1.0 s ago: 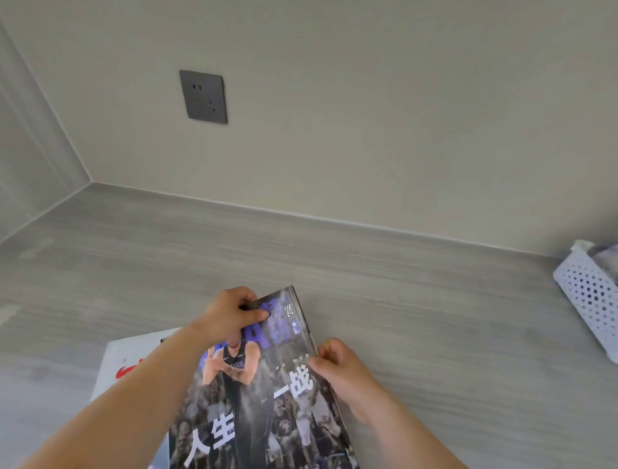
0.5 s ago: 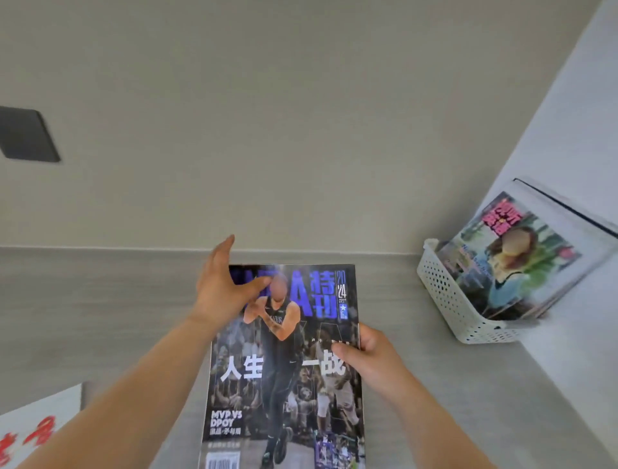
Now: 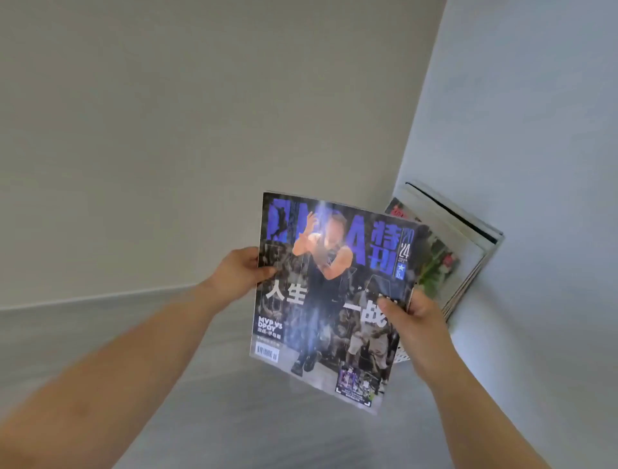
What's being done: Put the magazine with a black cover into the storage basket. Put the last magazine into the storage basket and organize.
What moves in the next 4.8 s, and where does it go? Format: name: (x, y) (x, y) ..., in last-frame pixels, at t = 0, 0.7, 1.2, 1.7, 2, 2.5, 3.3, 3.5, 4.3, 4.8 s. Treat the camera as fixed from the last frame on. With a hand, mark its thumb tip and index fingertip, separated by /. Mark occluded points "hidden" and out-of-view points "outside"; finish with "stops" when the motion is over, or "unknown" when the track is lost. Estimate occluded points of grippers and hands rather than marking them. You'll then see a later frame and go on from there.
black-cover NBA magazine: (328, 300) (400, 256) (390, 273) (402, 275) (403, 272) (435, 265) stops
white magazine with red title: outside outside outside outside outside outside hidden hidden outside (354, 262)
left hand: (270, 274)/(275, 263) (365, 212)/(365, 208) (367, 236)/(364, 226) (383, 255)/(375, 250) (368, 271)/(367, 265) (121, 400)/(138, 389) outside outside outside (283, 234)/(282, 226)
right hand: (373, 300)/(369, 298) (436, 274)/(437, 273) (410, 293)/(417, 304) (418, 297)/(425, 313) (429, 307)/(434, 307) (235, 408)/(235, 386) outside outside (111, 405)/(78, 413) (393, 293)/(386, 286)

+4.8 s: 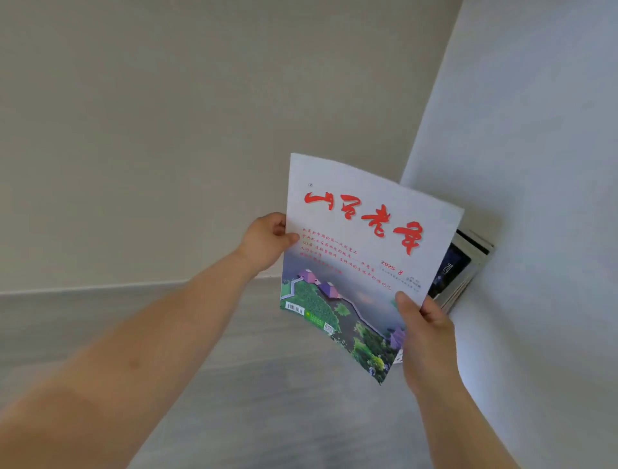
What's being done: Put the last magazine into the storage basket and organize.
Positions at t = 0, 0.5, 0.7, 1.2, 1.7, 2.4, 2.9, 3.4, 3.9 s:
white magazine with red title: (359, 263) (406, 244) (390, 264) (398, 271) (394, 273) (417, 313) (481, 390) (531, 449) (541, 458)
white perforated storage basket: (398, 357) (398, 357) (398, 357) (398, 357) (380, 328) (395, 368) outside outside outside
left hand: (292, 234)/(291, 227) (362, 212)/(360, 202) (359, 229)/(356, 222) (359, 266)/(361, 255) (352, 274)/(341, 260) (363, 306)/(348, 283) (414, 373)/(393, 340) (440, 418)/(416, 374) (449, 421)/(419, 374)
right hand: (394, 292)/(389, 285) (425, 269)/(428, 261) (403, 289)/(404, 278) (389, 318)/(387, 328) (403, 333)/(404, 336) (423, 383)/(425, 378) outside outside outside

